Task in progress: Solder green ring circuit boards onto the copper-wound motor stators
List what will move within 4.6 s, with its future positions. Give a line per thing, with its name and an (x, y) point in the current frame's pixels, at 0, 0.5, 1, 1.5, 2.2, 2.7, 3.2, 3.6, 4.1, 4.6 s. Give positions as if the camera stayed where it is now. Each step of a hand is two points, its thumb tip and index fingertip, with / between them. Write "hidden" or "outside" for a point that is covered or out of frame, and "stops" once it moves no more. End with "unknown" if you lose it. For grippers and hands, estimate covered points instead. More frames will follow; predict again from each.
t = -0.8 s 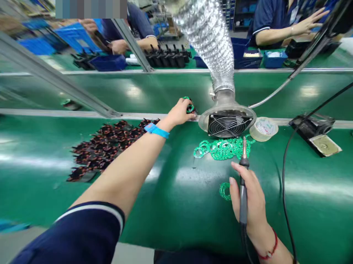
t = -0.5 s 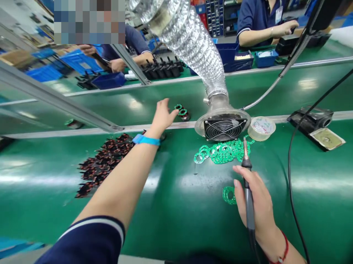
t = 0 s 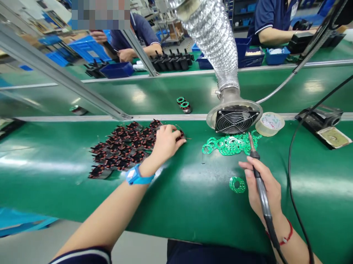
soldering iron: (261, 188) (249, 182) (240, 178) (264, 196) (273, 200) (272, 201) (254, 192) (246, 186) (245, 199) (235, 187)
copper-wound motor stator: (179, 136) (196, 165) (210, 176) (213, 173) (217, 171) (217, 171) (214, 173) (220, 176) (221, 181) (223, 178)
green ring circuit board: (237, 185) (237, 185) (237, 185) (237, 185) (237, 185) (237, 185) (237, 185) (224, 183) (234, 188) (227, 175)
left hand: (185, 140)/(181, 137) (198, 174)/(195, 159) (206, 184)/(216, 173) (217, 182)/(221, 166) (214, 174)/(225, 166) (214, 173)/(226, 167) (221, 185)/(218, 164) (219, 184)/(223, 170) (225, 192)/(222, 178) (213, 181)/(222, 172)
right hand: (246, 172)/(246, 159) (239, 174)/(237, 163) (239, 180)/(228, 165) (246, 186)/(245, 174) (250, 188)/(249, 184) (253, 190)/(251, 184) (236, 182)/(239, 168) (230, 176)/(233, 161) (231, 195)/(235, 174) (229, 182)/(225, 166)

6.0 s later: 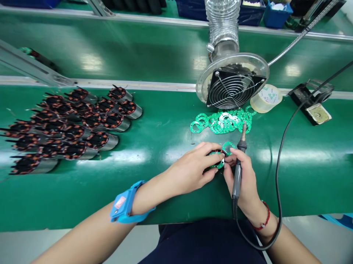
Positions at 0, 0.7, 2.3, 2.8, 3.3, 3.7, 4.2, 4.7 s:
soldering iron: (239, 170) (227, 165) (262, 180) (261, 179) (230, 165) (233, 163) (234, 170) (237, 174)
green ring circuit board: (218, 161) (217, 155) (214, 155) (215, 155) (217, 155) (219, 153) (214, 156) (213, 156)
left hand: (216, 168)/(226, 161) (211, 164)/(217, 144) (203, 149)/(204, 153) (201, 151)/(203, 155) (207, 149)/(206, 154) (203, 152)/(207, 158) (210, 155)/(210, 156) (207, 150)/(207, 154)
right hand: (227, 165)/(228, 151) (218, 162)/(210, 145) (240, 171)/(238, 154) (241, 174)/(236, 156) (215, 163)/(215, 142) (215, 162)/(219, 139) (219, 164)/(218, 145) (223, 164)/(218, 147)

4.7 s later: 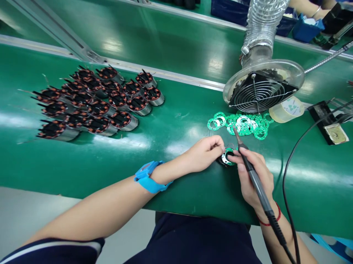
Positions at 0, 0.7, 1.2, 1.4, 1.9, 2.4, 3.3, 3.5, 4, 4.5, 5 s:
soldering iron: (254, 178) (277, 185) (250, 166) (253, 167) (241, 174) (249, 183) (273, 184) (248, 172) (243, 180) (240, 176) (239, 177)
left hand: (222, 149)/(221, 153) (221, 148)/(219, 152) (225, 150)/(222, 151) (223, 161)/(220, 157) (227, 154)/(221, 157) (217, 151)/(217, 156) (216, 152)/(215, 156) (216, 150)/(216, 154) (226, 168)/(231, 150) (222, 166)/(228, 150) (218, 157)/(212, 158)
right hand: (238, 166)/(239, 148) (257, 174)/(259, 157) (229, 162)/(240, 141) (234, 162)/(244, 141) (222, 172)/(228, 148) (234, 168)/(232, 152) (255, 175)/(260, 156) (228, 166)/(239, 145) (232, 166)/(238, 152) (225, 167)/(230, 150) (225, 166)/(229, 153)

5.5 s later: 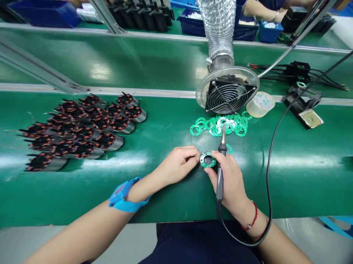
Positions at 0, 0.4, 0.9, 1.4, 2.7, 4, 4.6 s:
soldering iron: (221, 173) (220, 175) (224, 174) (234, 177) (234, 158) (263, 179) (245, 173)
copper-wound motor stator: (207, 161) (207, 160) (208, 160) (169, 109) stops
copper-wound motor stator: (137, 114) (137, 114) (137, 114) hidden (204, 155) (211, 153) (207, 154)
green ring circuit board: (208, 160) (208, 159) (209, 159) (168, 105) stops
left hand: (198, 156)/(197, 165) (196, 163)/(201, 158) (207, 170)/(212, 153) (171, 111)/(160, 99) (204, 163)/(210, 150) (207, 156)/(216, 152) (211, 162)/(214, 145)
right hand: (208, 167)/(209, 155) (209, 167)/(210, 155) (210, 167)/(213, 151) (221, 168)/(221, 154) (226, 155)/(223, 144) (242, 170)/(241, 164) (233, 163)/(231, 152)

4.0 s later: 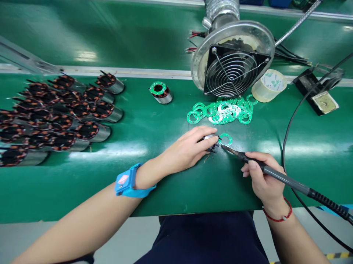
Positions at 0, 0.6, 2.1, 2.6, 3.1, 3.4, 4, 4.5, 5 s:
soldering iron: (270, 171) (250, 165) (243, 158) (232, 166) (234, 168) (235, 167) (225, 159) (224, 176) (258, 181)
copper-wound motor stator: (211, 144) (207, 144) (211, 155) (212, 149) (215, 152) (213, 153) (211, 149) (207, 153) (209, 151)
green ring circuit board: (225, 140) (225, 140) (226, 149) (217, 147) (217, 152) (214, 153) (213, 147) (209, 152) (211, 149)
left hand: (207, 147)/(217, 142) (212, 153)/(215, 134) (203, 151)/(211, 144) (208, 155)/(216, 141) (216, 158)/(225, 148) (212, 157)/(224, 148) (196, 151)/(199, 154) (204, 144)/(203, 148) (200, 143)/(200, 148)
right hand: (247, 161)/(245, 155) (236, 154)/(234, 142) (225, 156)/(229, 133) (214, 156)/(222, 137) (225, 157)/(227, 139) (224, 158)/(228, 141) (217, 154)/(208, 138) (212, 160)/(203, 146) (235, 173)/(230, 161)

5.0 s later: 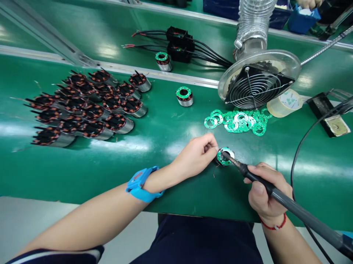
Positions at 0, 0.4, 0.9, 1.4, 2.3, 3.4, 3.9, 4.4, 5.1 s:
soldering iron: (276, 193) (270, 183) (250, 168) (237, 183) (277, 188) (237, 180) (264, 182) (274, 191) (245, 172)
copper-wound motor stator: (224, 158) (225, 157) (232, 152) (224, 158) stops
green ring circuit board: (226, 155) (226, 156) (234, 151) (225, 158) (226, 156) stops
left hand: (215, 148)/(215, 153) (214, 150)/(215, 154) (218, 160)/(220, 155) (223, 151)/(219, 154) (216, 148)/(216, 152) (221, 151)/(218, 154) (216, 150)/(212, 157) (215, 148)/(212, 156) (218, 167)/(227, 146)
right hand: (252, 183)/(248, 170) (249, 168)/(256, 150) (232, 160)/(241, 138) (225, 169)/(220, 152) (253, 178)/(253, 164) (224, 169)/(223, 148) (243, 169)/(248, 151) (248, 182)/(245, 169) (229, 161)/(238, 142)

